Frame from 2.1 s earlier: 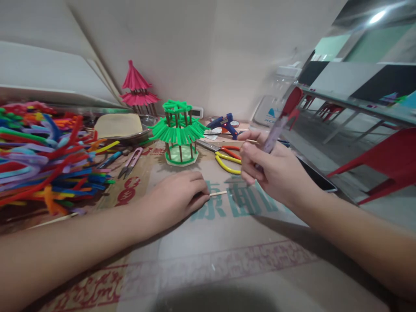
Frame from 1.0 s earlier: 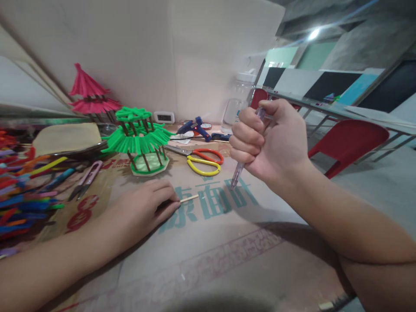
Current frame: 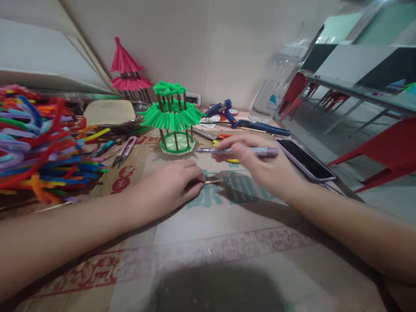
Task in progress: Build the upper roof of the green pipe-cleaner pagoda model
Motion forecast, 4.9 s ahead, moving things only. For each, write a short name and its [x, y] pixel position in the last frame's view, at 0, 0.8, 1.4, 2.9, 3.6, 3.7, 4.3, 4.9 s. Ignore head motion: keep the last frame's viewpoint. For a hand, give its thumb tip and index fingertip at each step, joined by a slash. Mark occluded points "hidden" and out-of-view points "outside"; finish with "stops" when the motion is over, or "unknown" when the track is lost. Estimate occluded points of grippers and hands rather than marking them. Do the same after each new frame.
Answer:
purple pen: [237, 152] [250, 165] [249, 165] [248, 165] [248, 165] [248, 165] [247, 165] [252, 165]
right hand: [230, 145]/[222, 153] [209, 171]/[225, 175] [209, 172]/[223, 175] stops

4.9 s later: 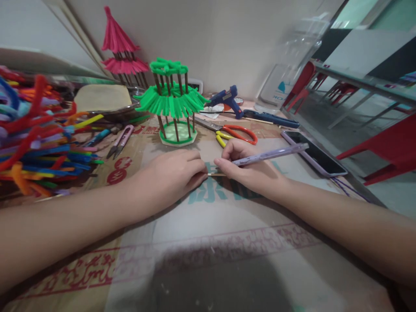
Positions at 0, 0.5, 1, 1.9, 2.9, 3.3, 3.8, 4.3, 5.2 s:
purple pen: [261, 158] [257, 156] [257, 156] [278, 166] [271, 187] stops
short wooden stick: [214, 175] [212, 175] [212, 175] [216, 163] [209, 160] stops
left hand: [205, 174]/[199, 177] [205, 174]/[202, 176] [205, 174]/[201, 177] [219, 176]/[219, 184] [216, 174]/[210, 178] [217, 173]/[210, 178] [216, 174]/[209, 178] [219, 173]/[209, 177] [214, 171]/[207, 178]
right hand: [212, 163]/[226, 165] [212, 165]/[227, 168] [212, 165]/[226, 169] [220, 143]/[213, 149] [219, 169]/[230, 172] [216, 169]/[229, 171] stops

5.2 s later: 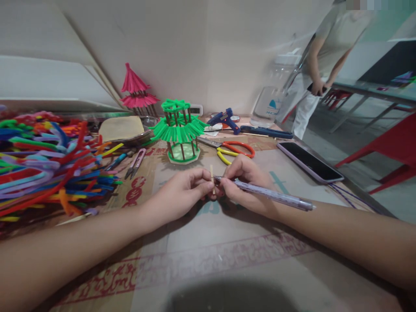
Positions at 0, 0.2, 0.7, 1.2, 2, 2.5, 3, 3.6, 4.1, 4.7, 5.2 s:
purple pen: [266, 193] [266, 193] [266, 193] [266, 192] [263, 193] [265, 192] [274, 155] hidden [256, 179] [249, 183] hidden
short wooden stick: [212, 175] [212, 175] [212, 175] [212, 175] [212, 176] [212, 176] [207, 173] [203, 170] stops
left hand: [218, 184]/[212, 191] [218, 184]/[212, 191] [219, 185]/[213, 190] [218, 185]/[213, 191] [219, 185]/[214, 192] [219, 184]/[214, 192] [218, 175]/[212, 182] [219, 177]/[207, 183] [219, 180]/[208, 185] [218, 183]/[209, 186] [218, 178]/[210, 183]
right hand: [219, 182]/[230, 183] [219, 183]/[229, 184] [219, 182]/[230, 182] [219, 181]/[230, 182] [218, 184]/[228, 184] [217, 182]/[229, 182] [249, 142]/[235, 153] [323, 143]/[284, 190] [278, 163]/[270, 193] [267, 177]/[246, 202] [255, 138]/[222, 193]

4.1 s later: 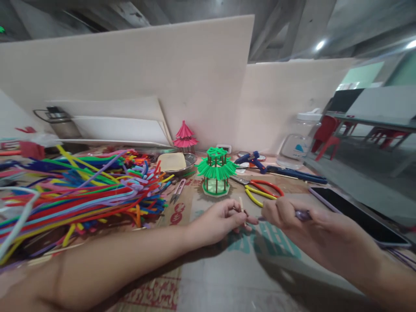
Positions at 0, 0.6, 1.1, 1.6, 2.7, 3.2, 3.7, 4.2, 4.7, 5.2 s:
purple pen: [289, 217] [286, 219] [271, 212] [275, 174] [247, 211] [175, 198] [168, 196] stops
short wooden stick: [242, 206] [242, 208] [240, 205] [235, 200] hidden hidden hidden [204, 139] [211, 139] [200, 141]
blue hot glue gun: [250, 159] [250, 159] [250, 159] [250, 159] [250, 159] [250, 159] [250, 159] [249, 158] [252, 155] [285, 150]
left hand: [256, 215]/[243, 218] [255, 217]/[243, 219] [254, 213]/[244, 216] [245, 214]/[244, 211] unknown
right hand: [306, 209]/[304, 234] [298, 218]/[282, 239] [287, 192]/[265, 223] [293, 135]/[294, 171] [243, 214]/[228, 220] [167, 214]/[167, 214] [184, 189]/[187, 196] [261, 164]/[259, 160] [251, 159]/[254, 160] [263, 159]/[257, 158]

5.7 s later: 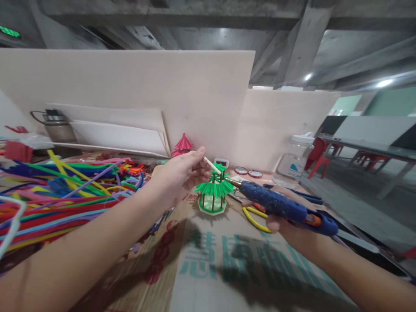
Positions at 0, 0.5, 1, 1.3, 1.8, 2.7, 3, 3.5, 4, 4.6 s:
short wooden stick: [212, 166] [217, 170] [218, 171] [217, 171] [217, 171] [195, 145] [195, 147] [196, 150] [197, 149] [200, 151]
blue hot glue gun: [283, 206] [284, 205] [282, 205] [282, 205] [282, 205] [263, 162] [245, 171] [240, 171] [255, 158] [244, 173]
left hand: [205, 149]/[209, 164] [213, 150]/[212, 167] [211, 152]/[214, 170] [212, 152]/[214, 170] [211, 154]/[214, 169] [186, 130]/[189, 142] [184, 132]/[187, 140] [186, 135]/[191, 140] [186, 133]/[190, 143] [193, 135]/[194, 145]
right hand: [256, 215]/[260, 211] [258, 217]/[264, 206] [261, 221]/[264, 208] [262, 221]/[265, 209] [263, 221]/[264, 208] [256, 166]/[254, 173] [244, 175]/[246, 176] [237, 175]/[238, 175] [251, 161]/[249, 167] [244, 179]/[246, 177]

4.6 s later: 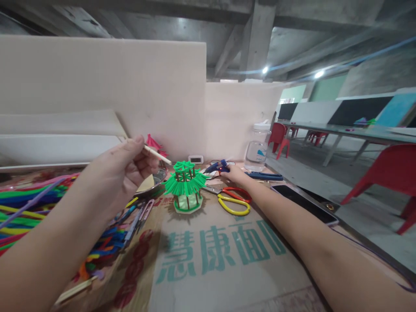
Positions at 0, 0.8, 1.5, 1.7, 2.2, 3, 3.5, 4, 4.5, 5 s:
short wooden stick: [157, 155] [146, 148] [149, 148] [153, 154] [178, 182] [180, 189] [182, 189] [184, 192] [185, 193] [184, 185]
green pipe-cleaner pagoda: [186, 185] [186, 185] [186, 194] [187, 196] [197, 231] [193, 234] stops
left hand: [147, 139]/[147, 149] [137, 132]/[140, 148] [137, 132]/[138, 147] [145, 136]/[143, 150] [178, 164]/[170, 168] [186, 170]/[178, 172] [188, 171]/[178, 175] [189, 172]/[181, 178] [189, 177]/[182, 181] [185, 172]/[186, 159]
right hand: [219, 173]/[221, 171] [200, 185]/[199, 159] unknown

